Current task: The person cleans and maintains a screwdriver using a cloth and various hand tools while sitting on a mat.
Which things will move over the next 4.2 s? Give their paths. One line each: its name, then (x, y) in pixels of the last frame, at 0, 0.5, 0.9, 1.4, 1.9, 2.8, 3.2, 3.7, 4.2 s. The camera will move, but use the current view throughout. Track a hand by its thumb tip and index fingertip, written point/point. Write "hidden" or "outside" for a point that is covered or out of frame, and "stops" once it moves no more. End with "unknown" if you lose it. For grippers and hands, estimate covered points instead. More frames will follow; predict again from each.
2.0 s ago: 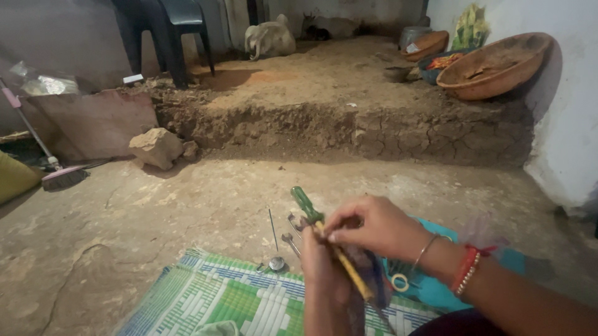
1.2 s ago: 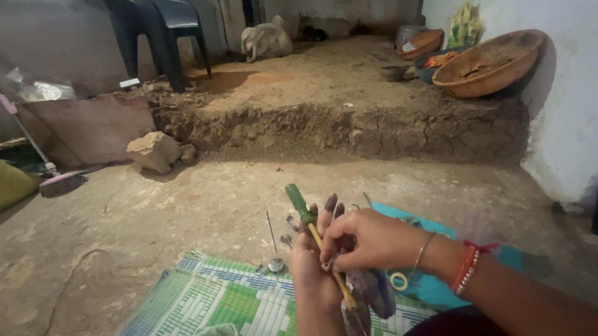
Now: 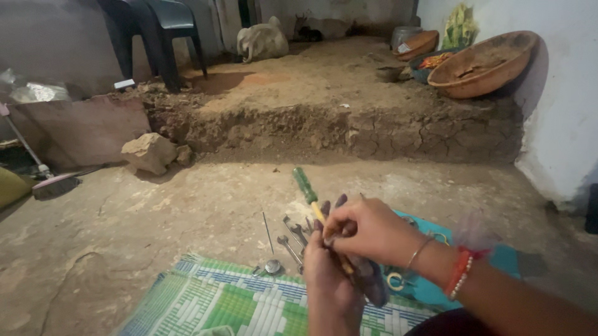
green-handled screwdriver with yellow shaft: (327, 229) (325, 232) (313, 232) (314, 235) (317, 231) (308, 240) (309, 240) (319, 227) (319, 233)
checked cloth rag: (368, 278) (368, 277) (369, 289) (372, 290) (363, 281) (366, 296) (371, 298) (365, 279) (376, 295)
left hand: (317, 218)/(340, 199) (316, 218)/(341, 198) (307, 222)/(323, 199) (303, 227)/(319, 204) (305, 225)/(321, 199) (296, 230)/(305, 209) (298, 229)/(305, 209) (311, 223)/(324, 199) (308, 224)/(321, 201)
right hand: (334, 243)/(327, 236) (331, 236)/(325, 231) (327, 253)/(319, 245) (336, 263)/(328, 258) (328, 245)/(320, 237) (330, 270)/(323, 261) (331, 270)/(324, 261) (331, 240)/(325, 230) (338, 261)/(330, 248)

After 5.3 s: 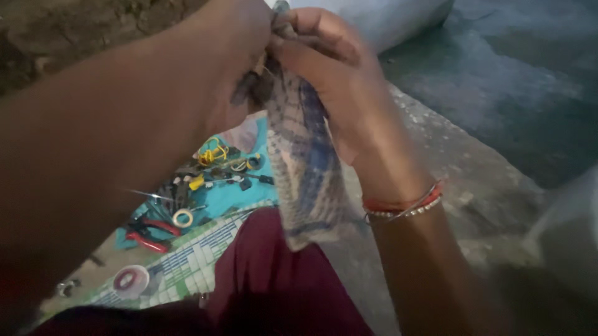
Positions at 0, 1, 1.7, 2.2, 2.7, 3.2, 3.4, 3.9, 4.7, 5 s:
green-handled screwdriver with yellow shaft: hidden hidden outside outside outside outside (371, 14) (417, 66) (463, 118) (476, 134)
checked cloth rag: (301, 154) (230, 143) outside outside (48, 203) (349, 112) (399, 105) (447, 120) (476, 175) (485, 187)
left hand: (126, 13)/outside (49, 71)/(39, 77) outside outside outside (377, 0)/(375, 29) outside/(426, 4) (459, 41)/(463, 59) (461, 125)/(481, 136) (479, 138)/(500, 147)
right hand: (283, 42)/(271, 30) (159, 4)/outside outside outside outside outside outside (483, 53)/(467, 41) (495, 123)/(482, 111) (496, 141)/(488, 131)

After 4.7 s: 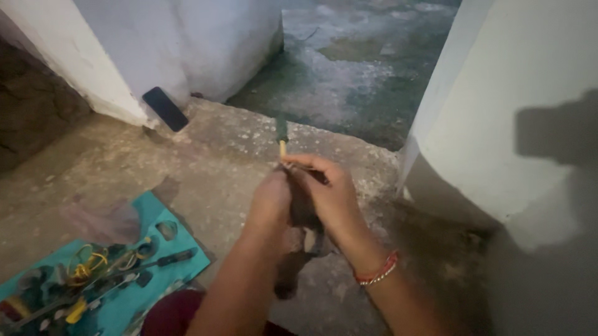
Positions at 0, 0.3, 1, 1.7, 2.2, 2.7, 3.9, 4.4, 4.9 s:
green-handled screwdriver with yellow shaft: (284, 163) (300, 172) (299, 173) (287, 166) (312, 162) (335, 177) hidden (285, 176) (281, 175)
checked cloth rag: (304, 219) (321, 220) (324, 221) (322, 210) (328, 213) (347, 208) (331, 221) (345, 219) (315, 226)
left hand: (285, 171)/(305, 172) (303, 175)/(323, 175) (303, 173)/(315, 166) (292, 173)/(301, 166) (303, 161)/(308, 172) (334, 180)/(330, 188) (313, 225)/(312, 198) (311, 190)/(311, 195) (297, 188)/(301, 193)
right hand: (296, 170)/(285, 161) (310, 178)/(304, 170) (316, 183)/(308, 174) (325, 183)/(319, 175) (327, 180)/(315, 170) (349, 159)/(342, 158) (324, 179)/(319, 171) (334, 170)/(332, 161) (319, 175)/(316, 165)

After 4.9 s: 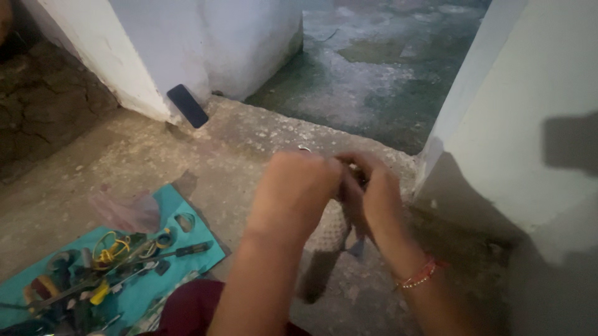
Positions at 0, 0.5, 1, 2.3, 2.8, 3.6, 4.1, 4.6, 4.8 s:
green-handled screwdriver with yellow shaft: (304, 168) (300, 166) (296, 165) hidden hidden hidden outside outside outside
checked cloth rag: (335, 219) (330, 206) (308, 204) outside hidden outside outside outside outside
left hand: (319, 180)/(323, 186) (301, 176)/(307, 177) (284, 175)/(278, 179) unknown
right hand: (341, 169)/(338, 160) (340, 156)/(337, 155) (300, 159)/(293, 158) unknown

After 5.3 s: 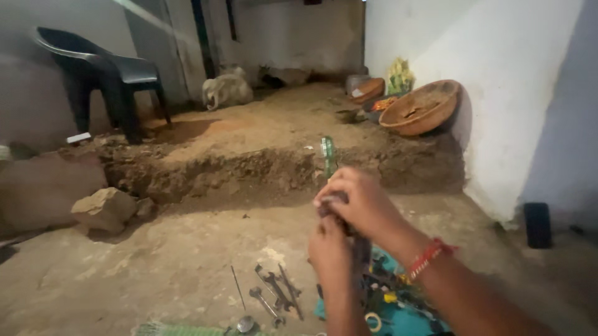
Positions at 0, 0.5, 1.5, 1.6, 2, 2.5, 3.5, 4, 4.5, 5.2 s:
green-handled screwdriver with yellow shaft: (335, 201) (357, 209) (362, 225) (363, 226) (356, 229) (334, 239) (339, 229) (342, 229) (345, 227) (347, 228)
checked cloth rag: (359, 247) (390, 247) (398, 247) (397, 250) (378, 246) (382, 269) (372, 274) (378, 274) (380, 273) (383, 275)
left hand: (324, 207)/(344, 214) (355, 220)/(353, 220) (361, 233)/(355, 220) (361, 233)/(353, 220) (354, 229)/(352, 228) (344, 226)/(335, 224) (342, 221)/(336, 217) (347, 224)/(338, 216) (346, 222)/(344, 216) (349, 222)/(353, 222)
right hand: (327, 205)/(321, 199) (376, 179)/(380, 173) (387, 177)/(392, 169) (387, 176)/(393, 166) (360, 195)/(364, 182) (365, 198)/(368, 185) (354, 213)/(354, 201) (358, 212)/(358, 200) (359, 212)/(359, 202) (360, 212)/(362, 205)

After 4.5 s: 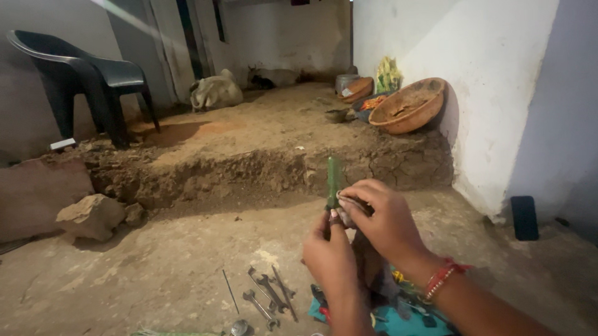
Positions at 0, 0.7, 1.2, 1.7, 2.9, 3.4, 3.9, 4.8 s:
green-handled screwdriver with yellow shaft: (333, 220) (335, 221) (336, 221) (337, 219) (341, 217) (343, 222) (338, 231) (315, 270)
checked cloth rag: (368, 263) (372, 265) (375, 267) (376, 265) (370, 264) (375, 264) (375, 264) (381, 277)
left hand: (334, 215)/(331, 209) (337, 214)/(341, 214) (338, 216)/(340, 217) (337, 212)/(347, 214) (334, 211)/(338, 203) (335, 209)/(350, 206) (345, 215)/(332, 208) (345, 232)/(340, 215)
right hand: (345, 204)/(345, 194) (346, 205)/(348, 197) (347, 209)/(347, 201) (350, 207)/(349, 199) (349, 204)/(349, 194) (353, 204)/(352, 194) (354, 206)/(350, 198) (362, 208)/(359, 202)

